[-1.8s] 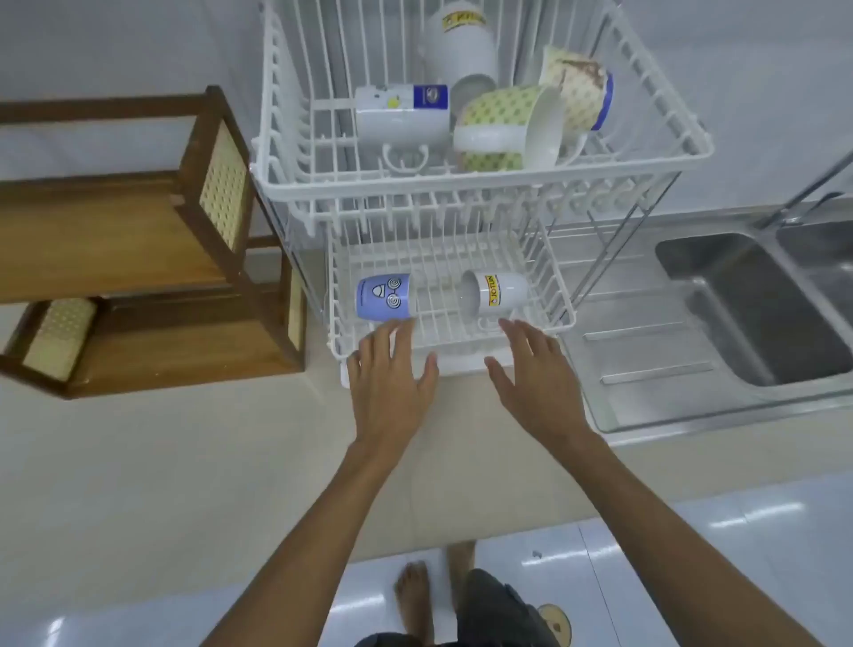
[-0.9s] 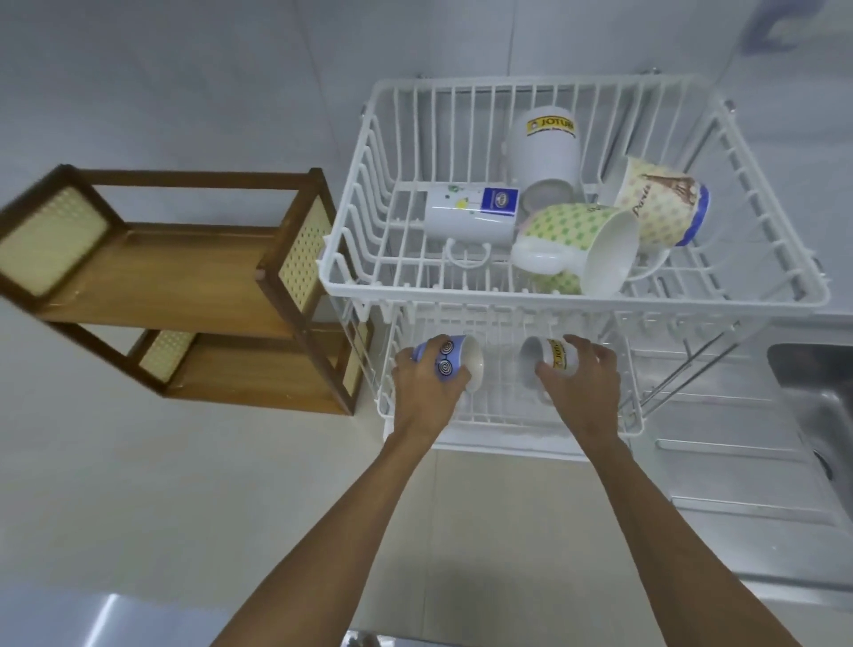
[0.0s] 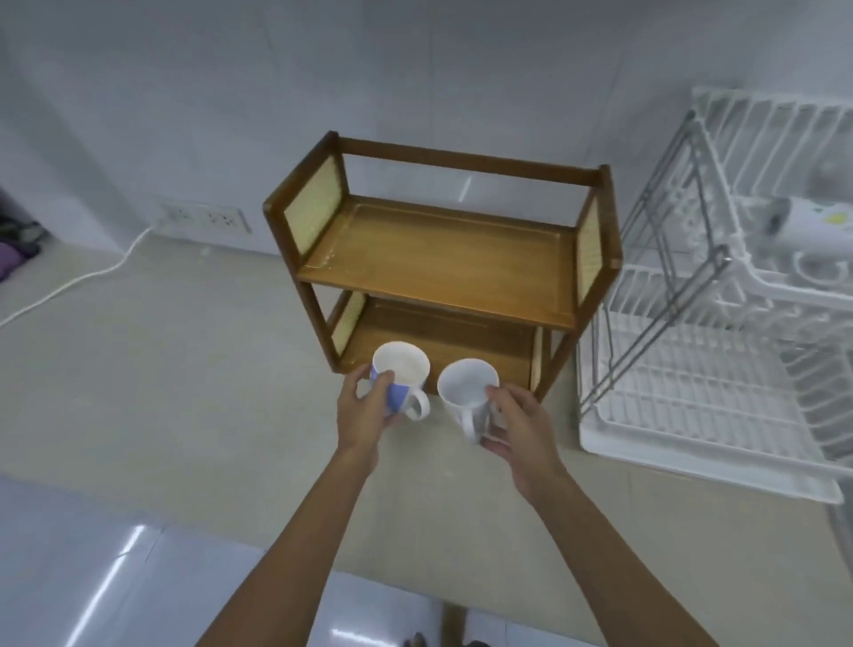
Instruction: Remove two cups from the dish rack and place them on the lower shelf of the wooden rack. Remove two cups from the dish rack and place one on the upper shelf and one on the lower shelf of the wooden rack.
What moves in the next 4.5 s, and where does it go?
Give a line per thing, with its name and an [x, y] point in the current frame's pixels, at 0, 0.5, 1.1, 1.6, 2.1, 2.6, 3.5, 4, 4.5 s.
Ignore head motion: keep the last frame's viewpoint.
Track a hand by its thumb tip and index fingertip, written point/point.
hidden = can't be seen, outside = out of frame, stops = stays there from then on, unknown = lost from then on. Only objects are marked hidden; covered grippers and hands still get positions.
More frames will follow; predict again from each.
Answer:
blue cartoon face mug: [399, 375] [380, 335] stops
small white mug with yellow logo: [469, 392] [443, 339] stops
tall white mug with blue label: [816, 229] [816, 229] [816, 229] [816, 229] [816, 229] [816, 229] outside outside [405, 208]
cream Eiffel Tower mug: outside outside outside outside outside outside outside outside [563, 362]
left hand: [389, 371]/[369, 364] [374, 327]/[362, 325] [374, 333]/[373, 317] [391, 335]/[383, 336] [668, 392]/[629, 334] outside outside/[841, 189] outside [384, 167]/[386, 177]
right hand: [489, 386]/[495, 383] [451, 324]/[462, 324] [448, 326]/[452, 328] [461, 341]/[462, 335] [662, 420]/[691, 367] outside outside outside [594, 326]/[583, 316]

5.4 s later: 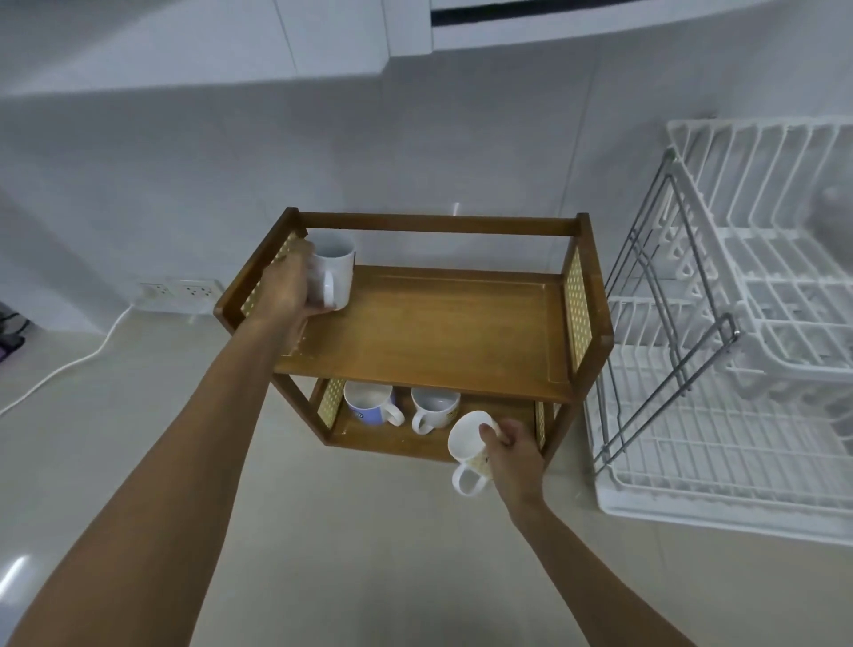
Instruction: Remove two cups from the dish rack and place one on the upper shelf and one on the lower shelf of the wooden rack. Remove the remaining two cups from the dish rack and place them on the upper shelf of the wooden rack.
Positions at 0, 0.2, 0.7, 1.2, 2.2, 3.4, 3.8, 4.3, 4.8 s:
cream Eiffel Tower mug: [476, 444] [478, 431] [493, 425] [502, 424] hidden [498, 433] stops
green dotted mug: outside outside outside outside outside outside outside outside [519, 246]
large white Jotun mug with broken handle: outside outside outside outside outside outside outside outside [842, 133]
left hand: [312, 246]/[308, 253] [319, 247]/[319, 252] [312, 242]/[318, 258] [312, 253]/[322, 265] [586, 403]/[584, 391] outside outside outside [465, 220]/[470, 258]
right hand: [483, 427]/[492, 425] [489, 413]/[497, 414] [517, 404]/[517, 396] [492, 425]/[533, 409] [666, 522]/[722, 463] outside outside outside [837, 131]/outside

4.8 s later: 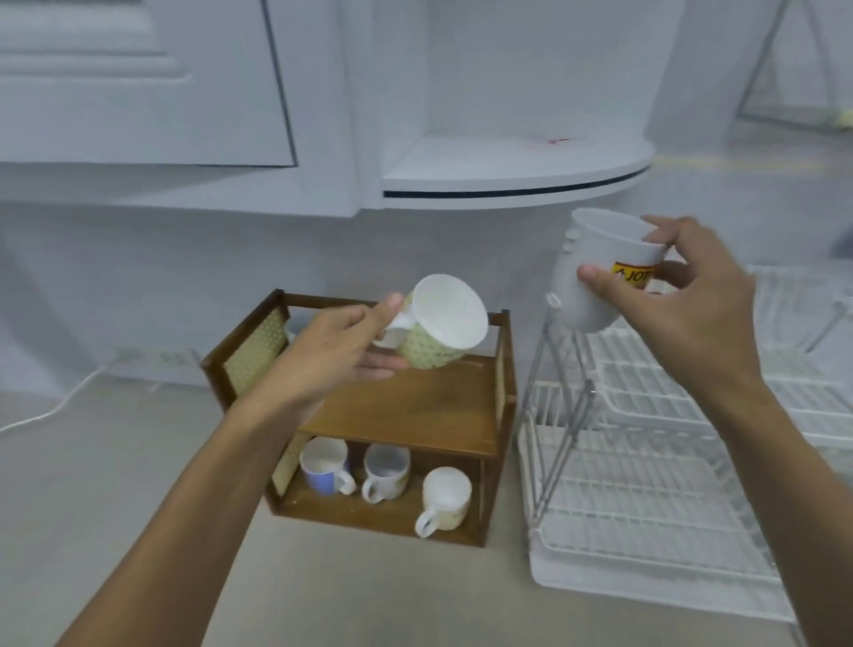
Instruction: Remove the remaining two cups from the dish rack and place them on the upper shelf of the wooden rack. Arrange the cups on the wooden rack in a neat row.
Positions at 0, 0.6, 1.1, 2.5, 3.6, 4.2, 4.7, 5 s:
tall white mug with blue label: [301, 327] [301, 327] [301, 327] [305, 338] [297, 369] stops
green dotted mug: [440, 321] [383, 357] [383, 354] [378, 355] [378, 355] [378, 356] [365, 367] [364, 368]
large white Jotun mug with broken handle: [606, 268] [449, 354] [449, 366] [461, 368] stops
left hand: [400, 300]/[407, 329] [360, 336]/[357, 354] [358, 339]/[364, 360] [303, 358]/[297, 351] [307, 395]/[294, 375] [343, 391]/[352, 369] [339, 412]/[347, 383] [339, 413]/[348, 386]
right hand: [591, 267]/[637, 254] [434, 368]/[464, 340] [435, 378]/[461, 342] [310, 316]/[340, 312] [347, 371]/[360, 350] [393, 371]/[411, 349] [382, 377]/[397, 353] [380, 379]/[397, 355]

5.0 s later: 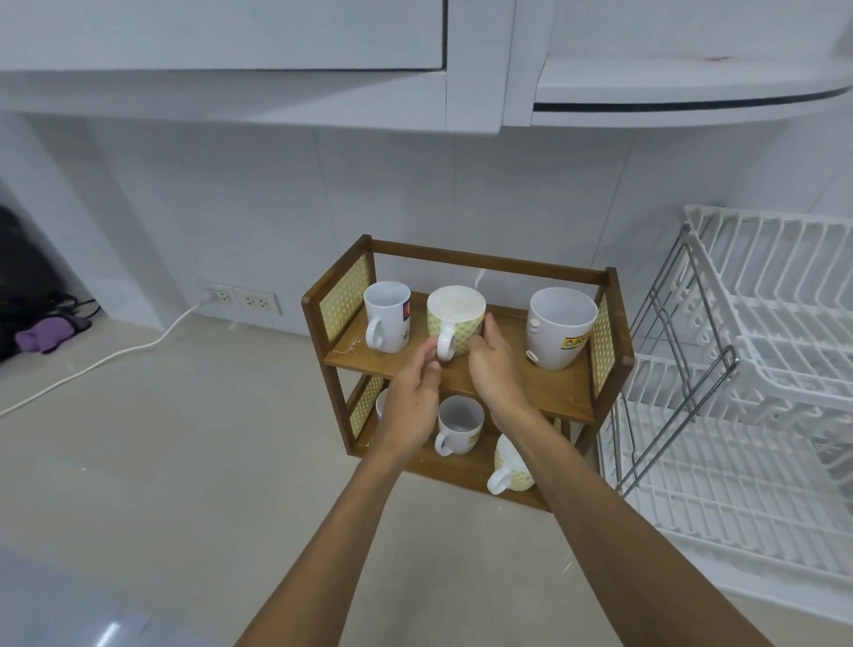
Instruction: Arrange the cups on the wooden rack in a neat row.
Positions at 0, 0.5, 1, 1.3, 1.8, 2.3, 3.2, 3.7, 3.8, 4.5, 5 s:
blue cartoon face mug: [382, 406] [382, 406] [382, 406] [382, 406] [382, 406] [382, 406] [396, 409] [406, 409] stops
large white Jotun mug with broken handle: [560, 327] [560, 327] [560, 325] [545, 325] stops
left hand: [431, 361]/[440, 335] [429, 354]/[426, 322] [529, 294]/[534, 287] [511, 313]/[515, 296] [504, 317]/[509, 298] [454, 400]/[468, 378] [367, 407]/[386, 412] [369, 390]/[389, 396] [370, 389]/[391, 395] [433, 433]/[442, 424] [445, 446]/[456, 434]
right hand: [474, 330]/[489, 308] [482, 337]/[496, 313] [563, 364]/[589, 331] [555, 357]/[574, 320] [554, 356]/[572, 317] [521, 440]/[531, 404] [403, 435]/[408, 407] [397, 434]/[398, 419] [395, 432]/[397, 419] [472, 439]/[468, 426] [467, 427]/[466, 414]

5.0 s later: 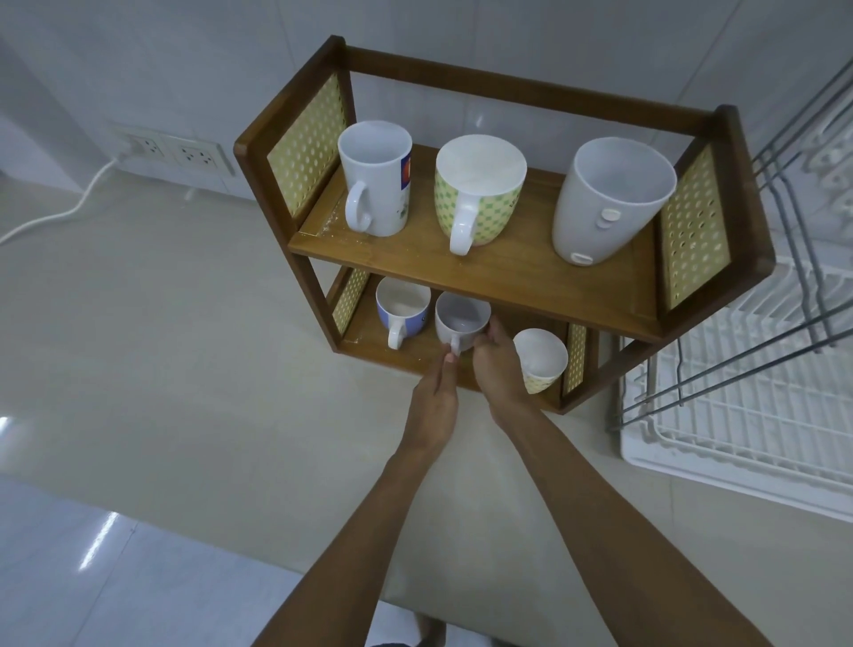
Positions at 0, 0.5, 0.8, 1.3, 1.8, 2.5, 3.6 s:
left hand: [451, 354]/[464, 339] [401, 335]/[404, 343] [381, 336]/[388, 341] [381, 334]/[379, 330] [500, 401]/[492, 378] [517, 384]/[524, 360] [533, 434]/[519, 392]
right hand: [478, 330]/[476, 312] [416, 355]/[419, 318] [398, 346]/[404, 314] [400, 349]/[400, 320] [531, 436]/[545, 395] [532, 383]/[541, 353] [539, 427]/[533, 392]

